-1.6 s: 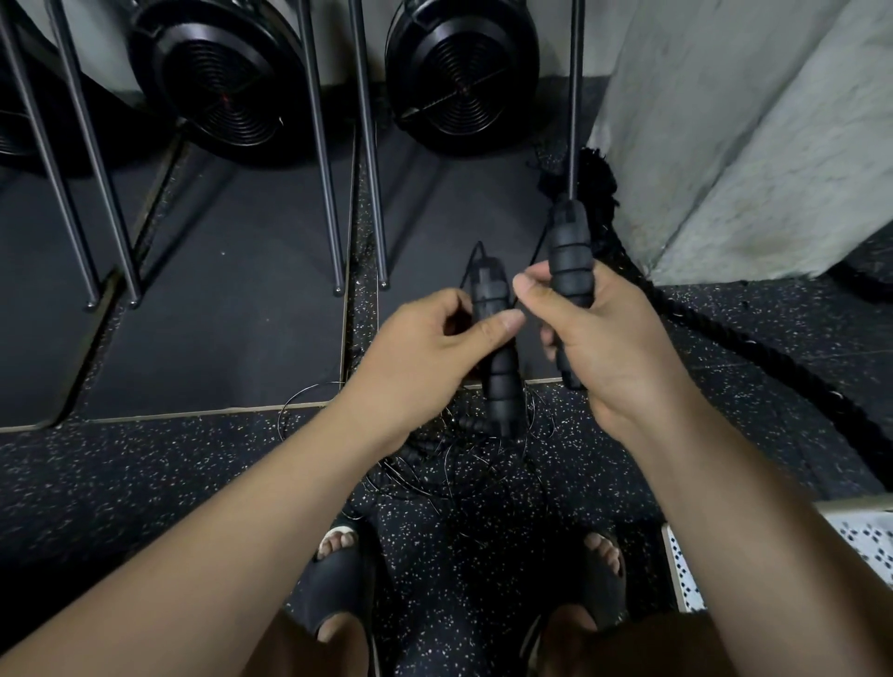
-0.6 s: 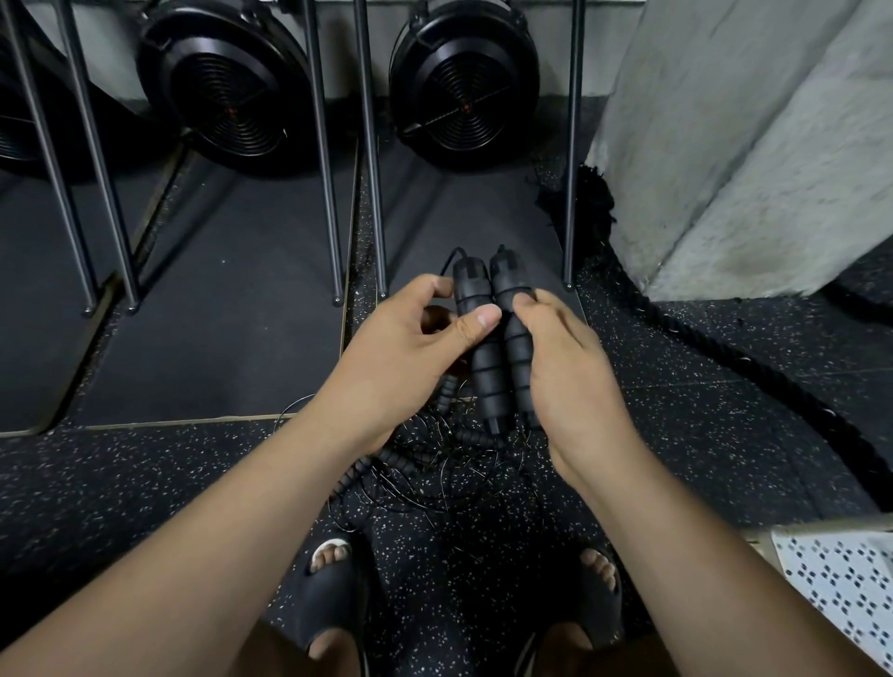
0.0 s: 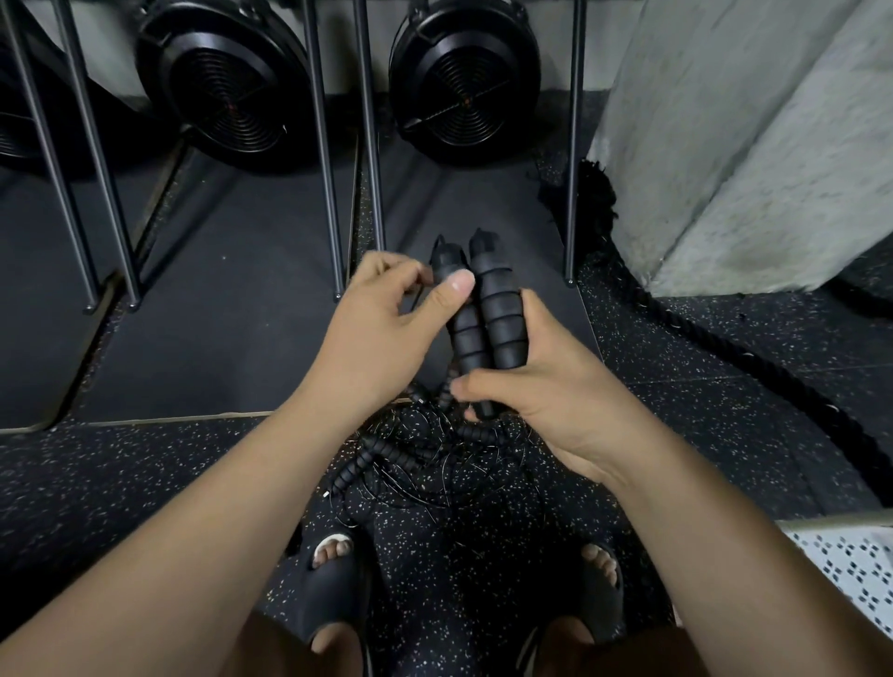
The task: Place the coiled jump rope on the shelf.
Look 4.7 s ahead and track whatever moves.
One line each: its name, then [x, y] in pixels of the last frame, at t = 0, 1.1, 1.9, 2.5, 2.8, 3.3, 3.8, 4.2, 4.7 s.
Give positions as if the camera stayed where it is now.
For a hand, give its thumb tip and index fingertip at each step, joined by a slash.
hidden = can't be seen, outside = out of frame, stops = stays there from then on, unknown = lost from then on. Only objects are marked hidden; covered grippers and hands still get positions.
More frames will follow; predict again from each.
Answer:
black jump rope with foam handles: [483, 324] [559, 262] [513, 330] [512, 375] [475, 466] [532, 260] [528, 315] [477, 467] [509, 301]
left hand: [458, 273]/[447, 299] [501, 319]/[498, 359] [449, 314]/[461, 343] [490, 314]/[457, 366] [494, 317]/[467, 363] [473, 285]/[481, 350] [490, 348]/[476, 369] [507, 345]/[459, 378] [453, 315]/[443, 347]
right hand: [454, 394]/[465, 314] [531, 342]/[552, 244] [533, 444]/[495, 381] [544, 439]/[520, 388] [537, 525]/[476, 475] [525, 351]/[497, 296] [551, 375]/[547, 342] [548, 512]/[505, 476] [537, 413]/[505, 366]

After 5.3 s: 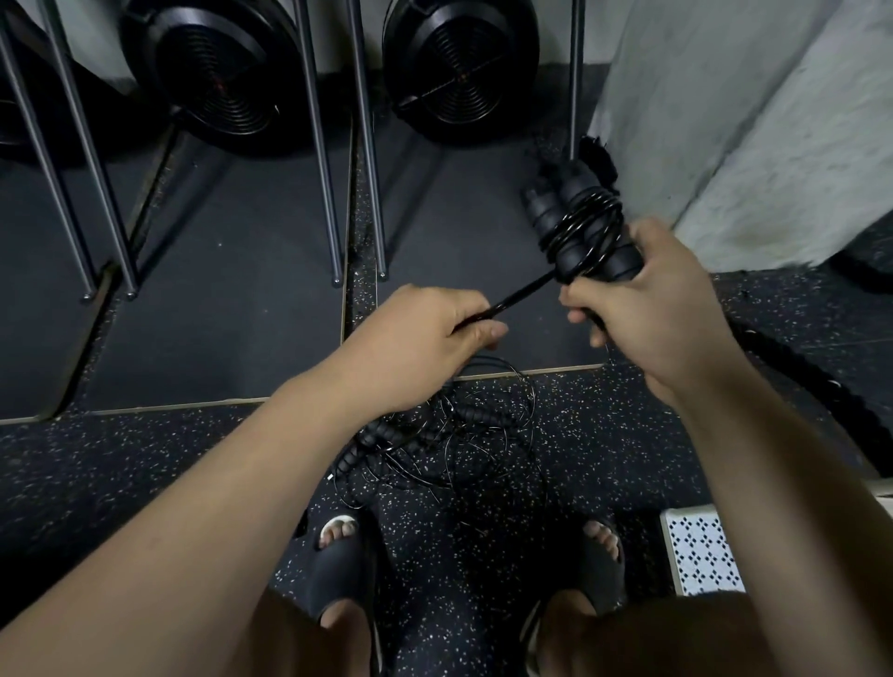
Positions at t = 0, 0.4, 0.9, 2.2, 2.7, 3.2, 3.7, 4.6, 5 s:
black jump rope with foam handles: [583, 230] [536, 324] [491, 375] [609, 169] [597, 177] [634, 170] [610, 168] [549, 214] [567, 225]
left hand: [500, 325]/[476, 348] [480, 308]/[472, 323] [471, 318]/[460, 341] [414, 253]/[444, 257] [378, 237]/[377, 234] [439, 312]/[445, 324] [330, 252]/[332, 247] [474, 308]/[517, 292] [510, 319]/[515, 351]
right hand: [573, 296]/[594, 258] [565, 373]/[556, 338] [547, 460]/[503, 406] [574, 243]/[574, 218] [568, 250]/[581, 221] [595, 245]/[617, 224] [574, 246]/[597, 211] [533, 285]/[546, 251] [547, 288]/[573, 259]

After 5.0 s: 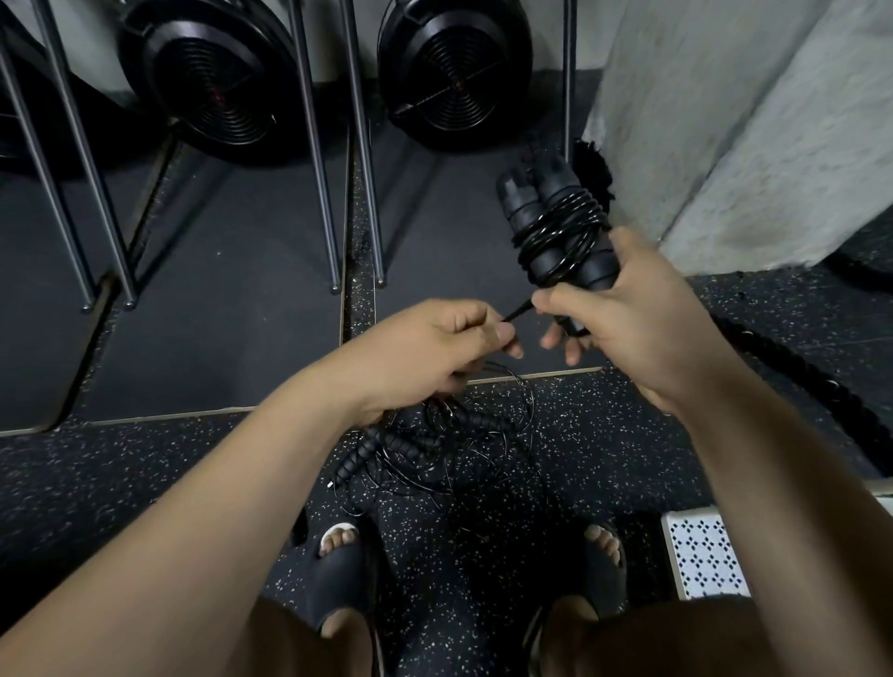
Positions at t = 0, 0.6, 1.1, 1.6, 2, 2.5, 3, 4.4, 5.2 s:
black jump rope with foam handles: [558, 233] [628, 211] [496, 394] [487, 349] [521, 237] [544, 230] [581, 214] [631, 216] [640, 219]
left hand: [504, 326]/[510, 357] [454, 316]/[434, 368] [453, 281]/[422, 338] [460, 300]/[424, 343] [466, 315]/[465, 349] [510, 341]/[512, 366] [488, 307]/[487, 324] [447, 332]/[442, 297] [433, 277]/[400, 287]
right hand: [540, 295]/[566, 266] [619, 272]/[653, 222] [546, 434]/[531, 407] [526, 442]/[499, 399] [525, 335]/[533, 300] [535, 293]/[515, 267] [563, 282]/[559, 249] [601, 272]/[599, 247] [603, 269]/[598, 252]

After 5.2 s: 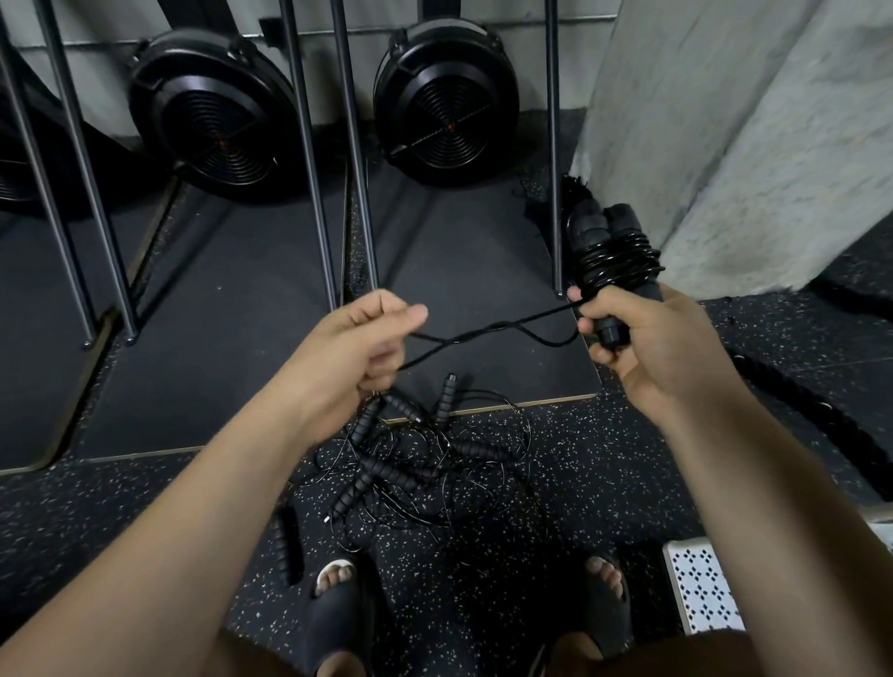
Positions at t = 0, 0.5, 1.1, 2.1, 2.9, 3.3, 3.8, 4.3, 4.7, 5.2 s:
black jump rope with foam handles: [614, 262] [637, 261] [548, 281] [496, 390] [481, 352] [495, 307] [500, 306] [522, 297] [526, 319] [522, 285]
left hand: [422, 319]/[391, 329] [438, 339]/[398, 356] [467, 412]/[439, 367] [480, 383]/[472, 377] [438, 369]/[462, 386] [473, 342]/[498, 347] [463, 333]/[488, 354] [493, 359]/[489, 356] [492, 366]/[492, 366] [481, 357]/[491, 358]
right hand: [584, 307]/[579, 291] [610, 299]/[607, 282] [536, 340]/[538, 309] [526, 441]/[515, 398] [508, 428]/[476, 350] [496, 367]/[520, 313] [488, 357]/[502, 326] [509, 351]/[507, 321] [514, 380]/[519, 334] [502, 333]/[515, 302]

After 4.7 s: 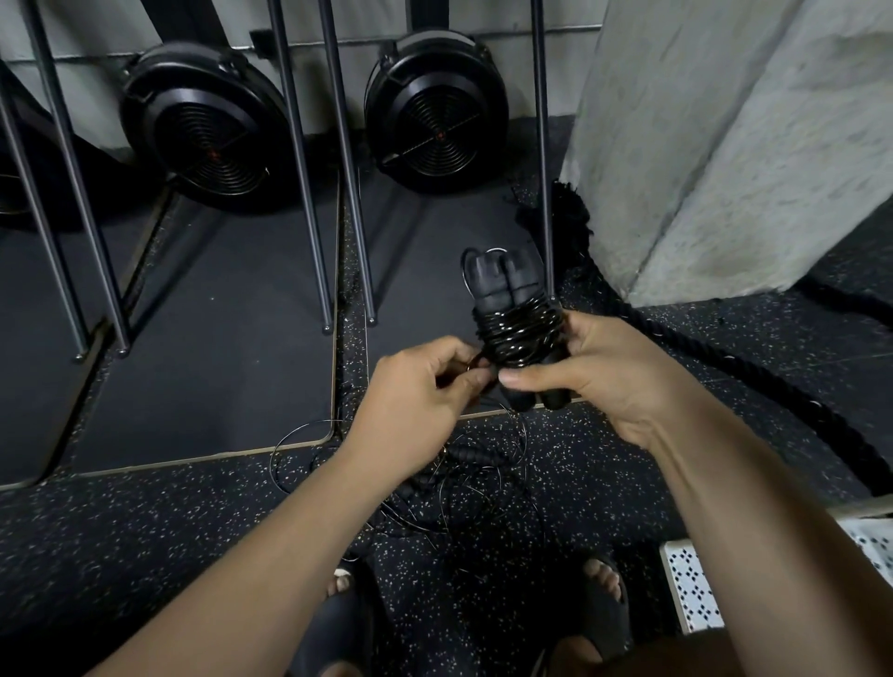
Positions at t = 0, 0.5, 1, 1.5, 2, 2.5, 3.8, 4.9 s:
black jump rope with foam handles: [518, 327] [513, 293] [511, 288] [495, 294] [498, 308] [498, 302] [422, 337] outside
left hand: [486, 374]/[486, 374] [474, 365]/[485, 365] [471, 373]/[483, 349] [468, 371]/[461, 330] [456, 355]/[452, 325] [436, 332]/[432, 298] [388, 256]/[400, 282] outside
right hand: [507, 387]/[511, 341] [494, 341]/[507, 310] [480, 333]/[510, 307] [471, 348]/[510, 313] [473, 353]/[514, 321] [445, 365]/[492, 326] [463, 363]/[435, 393] outside

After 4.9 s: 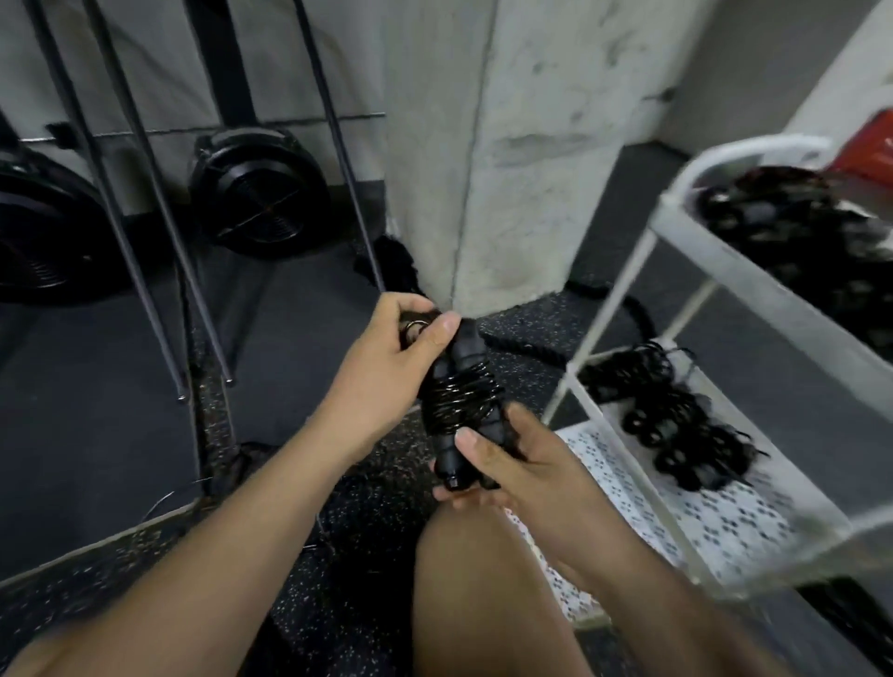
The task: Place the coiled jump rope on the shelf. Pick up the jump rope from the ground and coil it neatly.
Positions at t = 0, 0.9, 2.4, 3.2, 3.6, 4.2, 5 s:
black jump rope with foam handles: [460, 398] [764, 494] [752, 529] hidden hidden hidden hidden
black jump rope with foam handles: [350, 476] [350, 476] [350, 476] [350, 476] [362, 480] [354, 466] [327, 437]
left hand: [451, 311]/[439, 308] [790, 488]/[750, 457] [394, 444]/[400, 442] [347, 479]/[350, 472] [349, 469]/[348, 463] [346, 466]/[341, 449] [319, 442]/[317, 435]
right hand: [465, 435]/[462, 426] [717, 542]/[706, 527] [469, 456]/[461, 451] [378, 471]/[378, 466] [372, 473]/[372, 469] [361, 465]/[363, 468] [320, 460]/[324, 455]

